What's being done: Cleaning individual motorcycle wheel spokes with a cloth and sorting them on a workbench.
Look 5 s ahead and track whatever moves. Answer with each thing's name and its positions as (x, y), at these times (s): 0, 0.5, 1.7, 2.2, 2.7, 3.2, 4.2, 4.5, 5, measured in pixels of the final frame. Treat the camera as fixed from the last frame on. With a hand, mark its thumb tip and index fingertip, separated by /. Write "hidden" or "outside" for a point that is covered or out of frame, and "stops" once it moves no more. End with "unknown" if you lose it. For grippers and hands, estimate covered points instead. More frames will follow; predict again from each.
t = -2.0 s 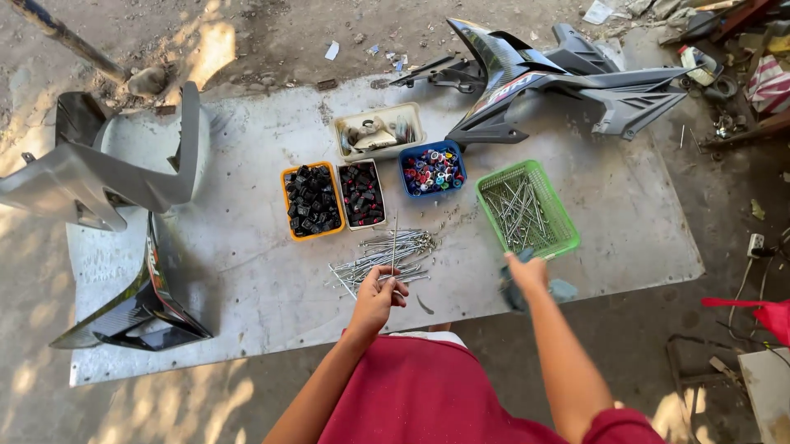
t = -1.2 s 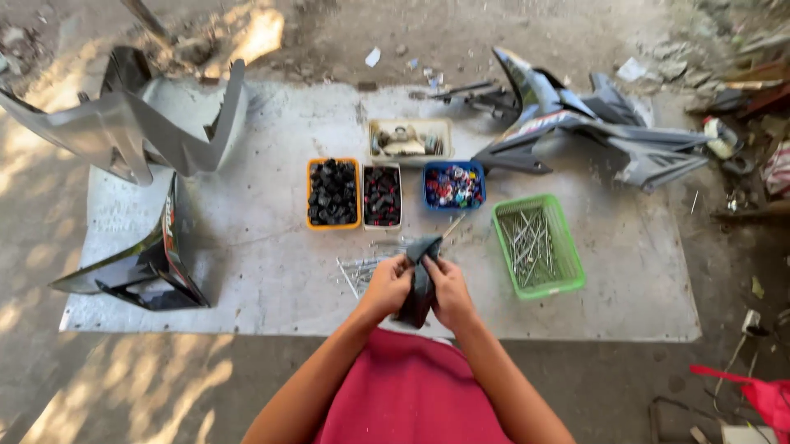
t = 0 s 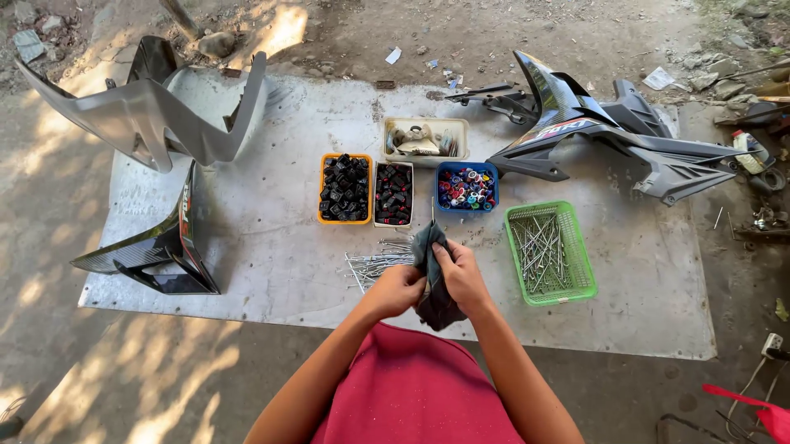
dark teal cloth: (434, 277) (419, 297) (464, 309) (431, 299) (401, 291) (434, 251) (450, 270) (424, 287) (439, 298)
silver wheel spoke: (433, 234) (405, 234) hidden hidden hidden hidden hidden hidden hidden
silver wheel spoke: hidden hidden hidden (386, 250) (409, 255) (412, 253) (471, 201) (427, 203) (403, 218)
silver wheel spoke: hidden hidden hidden (386, 250) (407, 255) (395, 252) (433, 243) (421, 203) (367, 202)
silver wheel spoke: hidden hidden hidden (386, 250) (407, 255) (393, 254) (430, 246) (419, 203) (367, 202)
left hand: (427, 284)/(421, 295) (402, 195)/(411, 199) (384, 272)/(386, 269) (386, 254)/(387, 253) (401, 273)/(399, 278) (393, 264)/(389, 275) (453, 264)/(444, 278) (439, 218)/(441, 223) (400, 208)/(408, 222)
right hand: (435, 244)/(425, 251) (423, 272)/(415, 288) (471, 289)/(486, 299) (436, 280)/(444, 282) (410, 267)/(407, 265) (461, 229)/(457, 227) (457, 242)/(449, 244) (429, 263)/(418, 271) (458, 256)/(451, 256)

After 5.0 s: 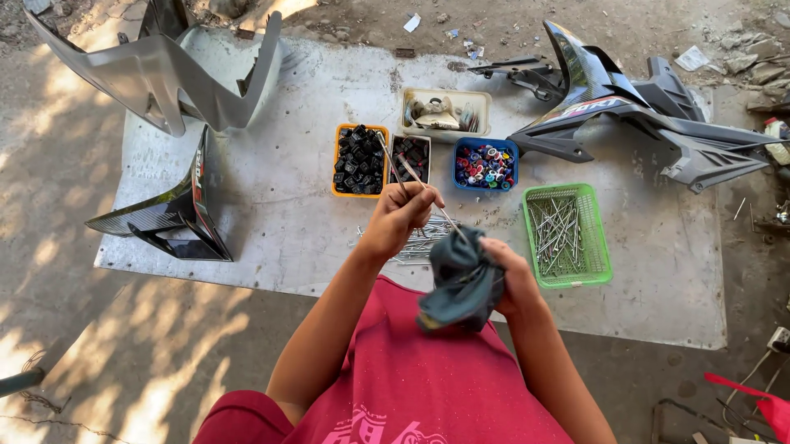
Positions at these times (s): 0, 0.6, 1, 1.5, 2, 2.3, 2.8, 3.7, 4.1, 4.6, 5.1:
dark teal cloth: (462, 281) (485, 295) (558, 290) (497, 296) (457, 266) (460, 263) (464, 239) (553, 193) (498, 284) (578, 281) (503, 284)
silver wheel spoke: (432, 200) (493, 217) (576, 236) hidden hidden hidden hidden hidden hidden hidden hidden
silver wheel spoke: (400, 183) (467, 203) (457, 234) (471, 229) (461, 184) (479, 204) (492, 189) (484, 214) (517, 205) (600, 230) hidden
silver wheel spoke: (400, 183) (465, 205) (455, 240) (462, 234) (459, 189) (450, 201) (447, 213) (440, 231) (500, 215) (475, 261) (463, 224)
left hand: (432, 190)/(439, 205) (481, 208)/(481, 215) (457, 246)/(468, 241) (471, 235)/(470, 232) (463, 204)/(461, 201) (468, 221)/(467, 216) (459, 241)/(461, 237) (449, 261)/(446, 268) (510, 238)/(508, 246) (484, 250)/(496, 240) (468, 228)/(471, 220)
right hand: (483, 241)/(476, 240) (507, 256)/(501, 272) (575, 259)/(578, 276) (496, 272)/(498, 285) (451, 252)/(449, 250) (460, 231)/(456, 233) (476, 217)/(472, 218) (613, 160)/(603, 154) (501, 251)/(502, 260) (610, 255)/(608, 256) (510, 261)/(506, 270)

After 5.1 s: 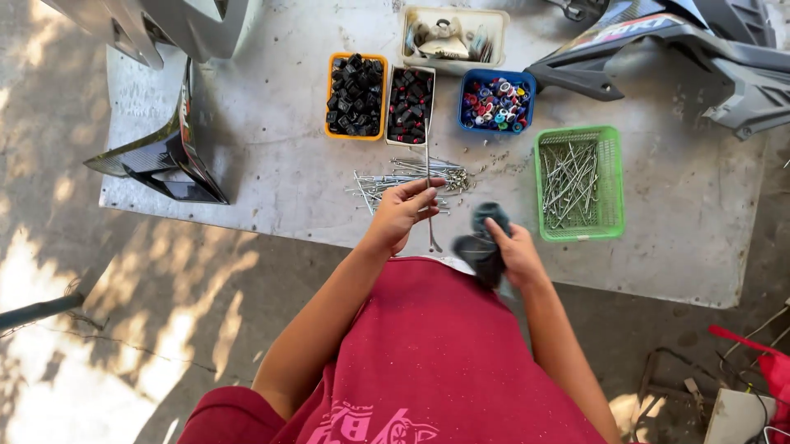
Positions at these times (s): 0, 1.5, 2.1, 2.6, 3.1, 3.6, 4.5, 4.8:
dark teal cloth: (483, 244) (441, 219) (457, 205) (473, 190) (486, 178) (486, 194) (573, 249) (498, 282)
silver wheel spoke: (430, 185) (476, 145) (505, 126) (531, 136) (542, 149) (550, 157) (482, 193) (544, 175)
left hand: (435, 190)/(440, 180) (433, 177)/(442, 158) (436, 218)/(443, 215) (419, 187)/(428, 182) (424, 190)/(424, 190) (431, 190)/(421, 154) (475, 217)/(470, 231) (534, 199)/(529, 207)
right hand: (490, 219)/(487, 228) (460, 185)/(451, 185) (482, 170)/(472, 171) (519, 156)/(510, 154) (524, 155)/(515, 160) (535, 164)/(523, 171) (596, 252)/(605, 244) (503, 265)/(519, 253)

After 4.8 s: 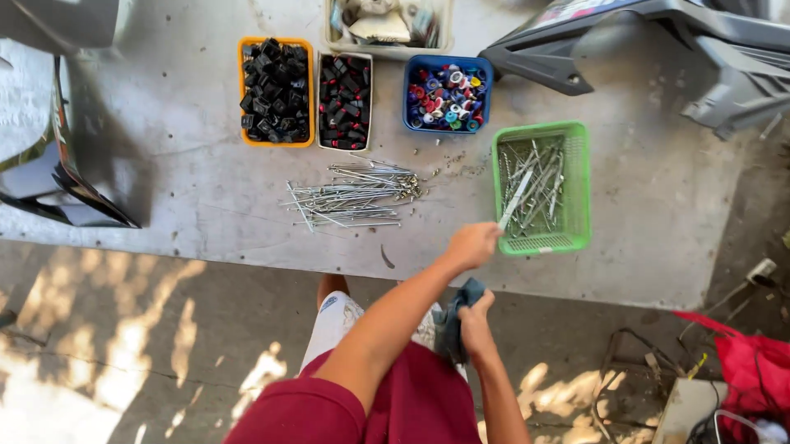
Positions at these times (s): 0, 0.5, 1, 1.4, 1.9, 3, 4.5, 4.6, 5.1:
dark teal cloth: (457, 321) (432, 264) (410, 253) (391, 247) (365, 268) (347, 377) (431, 305) (418, 294) (395, 274)
silver wheel spoke: hidden hidden (379, 216) (387, 255) (364, 282) (350, 317) hidden hidden hidden
left hand: (500, 232)/(494, 237) (359, 215)/(360, 208) (382, 213)/(381, 210) (366, 273)/(367, 271) (349, 290)/(343, 306) (353, 272)/(373, 296) (369, 214)/(373, 206) (376, 206)/(376, 204) (367, 185)/(370, 176)
right hand: (463, 304)/(482, 285) (433, 263)/(446, 245) (422, 239)/(427, 228) (426, 223)/(416, 222) (414, 232)/(395, 239) (341, 345)/(340, 377) (422, 283)/(426, 294) (410, 271)/(415, 284) (400, 264)/(400, 272)

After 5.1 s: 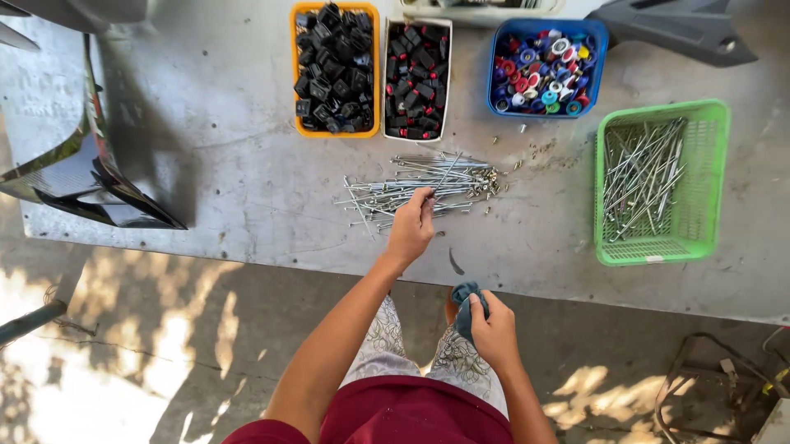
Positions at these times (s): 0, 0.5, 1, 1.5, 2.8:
dark teal cloth: (467, 311) (495, 342) (512, 415) (476, 429) (487, 353)
silver wheel spoke: (432, 197) (483, 353) (492, 431) (490, 382) (564, 215)
left hand: (431, 205)/(434, 194) (475, 367)/(485, 393) (499, 439)/outside (493, 395)/(506, 394) (547, 197)/(555, 205)
right hand: (474, 300)/(472, 308) (541, 306)/(516, 325) (570, 358)/(528, 380) (477, 374)/(463, 380) (469, 333)/(466, 321)

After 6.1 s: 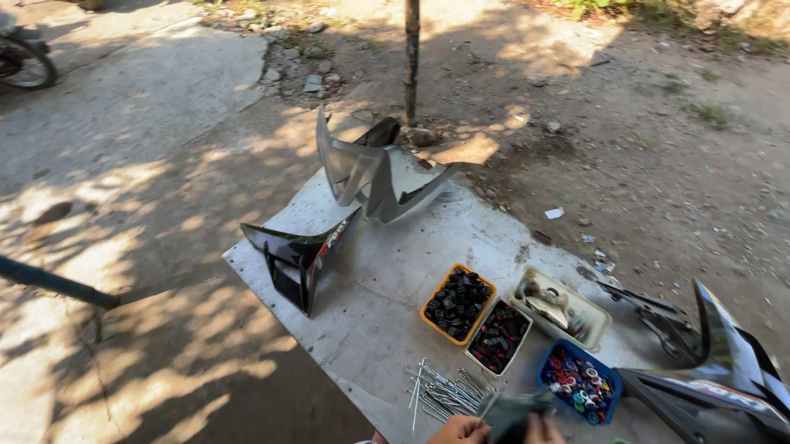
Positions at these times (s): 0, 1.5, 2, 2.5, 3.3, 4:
dark teal cloth: (516, 417) hidden hidden (503, 417) (550, 439) outside
silver wheel spoke: hidden (491, 333) (504, 314) (521, 289) hidden hidden
silver wheel spoke: hidden (505, 371) (518, 360) (524, 346) hidden hidden
left hand: (487, 427)/(489, 438) (504, 364)/(505, 376) (520, 390)/(517, 402) (525, 330)/(533, 348) (518, 415)/(508, 427) (509, 440)/(508, 439)

